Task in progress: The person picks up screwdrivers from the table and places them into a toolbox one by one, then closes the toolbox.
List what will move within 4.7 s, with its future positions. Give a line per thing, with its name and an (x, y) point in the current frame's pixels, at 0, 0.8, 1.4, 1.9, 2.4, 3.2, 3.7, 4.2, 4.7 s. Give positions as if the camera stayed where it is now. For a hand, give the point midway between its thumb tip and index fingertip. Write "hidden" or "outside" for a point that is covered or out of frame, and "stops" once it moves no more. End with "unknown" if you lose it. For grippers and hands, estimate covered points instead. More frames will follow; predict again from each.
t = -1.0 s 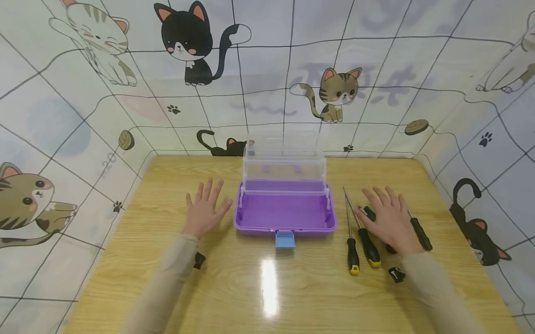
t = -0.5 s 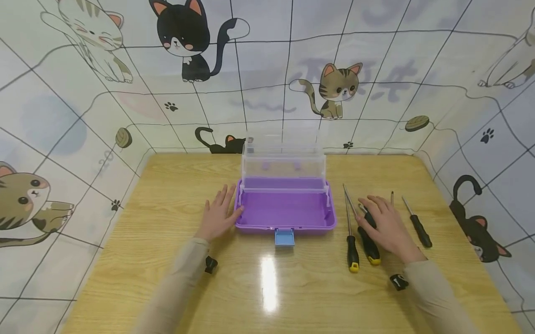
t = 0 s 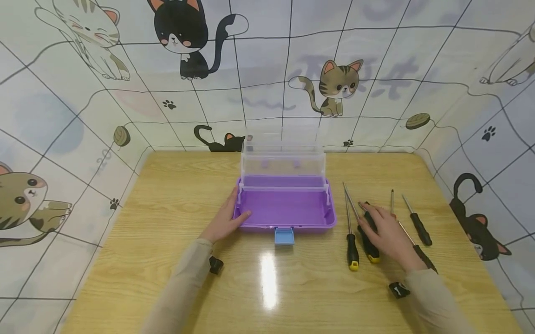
large black and yellow screwdriver: (359, 225) (359, 225) (360, 224) (362, 224) (362, 223) (364, 218) (359, 215) (356, 210) (357, 207)
right hand: (363, 214) (369, 230) (369, 232) (369, 236) (372, 234) (374, 226) (371, 224) (369, 220) (370, 216)

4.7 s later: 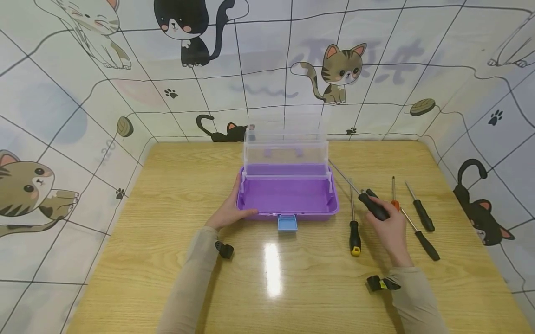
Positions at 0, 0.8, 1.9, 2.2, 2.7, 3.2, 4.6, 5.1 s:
large black and yellow screwdriver: (360, 195) (360, 188) (362, 182) (355, 183) (342, 187) (332, 191) (306, 201) (297, 202)
right hand: (372, 204) (374, 197) (376, 191) (370, 193) (357, 195) (349, 197) (324, 204) (315, 202)

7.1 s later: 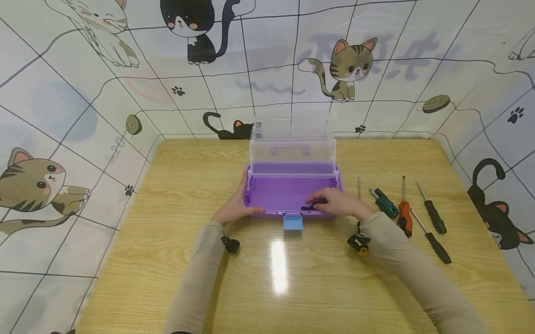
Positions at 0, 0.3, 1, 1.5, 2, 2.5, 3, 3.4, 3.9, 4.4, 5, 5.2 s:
slim black and yellow screwdriver: (360, 222) (360, 222) (360, 222) (360, 222) (360, 222) (360, 222) (360, 222) (360, 222) (360, 222) (358, 216) (359, 214) (359, 211)
right hand: (314, 206) (315, 203) (329, 205) (338, 204) (361, 204) (374, 203) (375, 217) (372, 226) (370, 231) (365, 227) (363, 228) (366, 224)

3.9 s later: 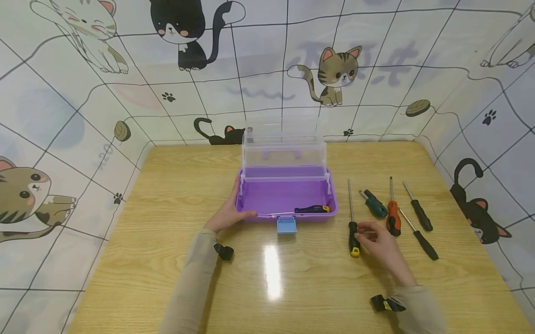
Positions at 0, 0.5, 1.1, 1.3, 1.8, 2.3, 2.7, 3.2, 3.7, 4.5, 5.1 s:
slim black and yellow screwdriver: (352, 219) (349, 215) (349, 214) (350, 210) (349, 203) (349, 195) (353, 192) (361, 187) (369, 183) (364, 180) (347, 185)
right hand: (361, 230) (356, 227) (354, 228) (357, 224) (360, 214) (361, 203) (366, 198) (375, 193) (383, 188) (379, 189) (361, 195)

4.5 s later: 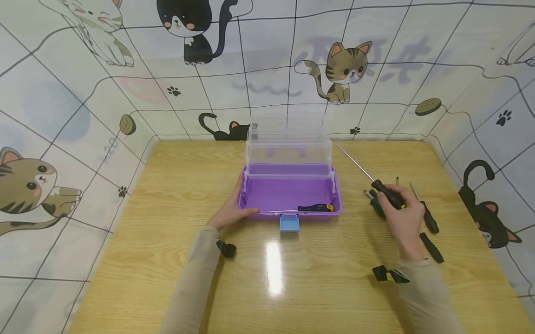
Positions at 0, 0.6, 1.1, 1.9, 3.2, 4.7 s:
slim black and yellow screwdriver: (371, 180) (354, 186) (343, 191) (329, 192) (315, 190) (293, 201)
right hand: (386, 189) (367, 195) (357, 198) (344, 200) (330, 194) (308, 201)

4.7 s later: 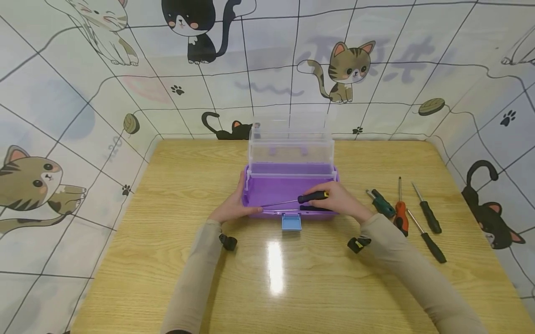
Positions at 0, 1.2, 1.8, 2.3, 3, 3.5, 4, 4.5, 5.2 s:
right hand: (310, 200) (325, 197) (338, 195) (354, 198) (392, 208) (406, 215) (408, 217) (405, 215) (402, 214)

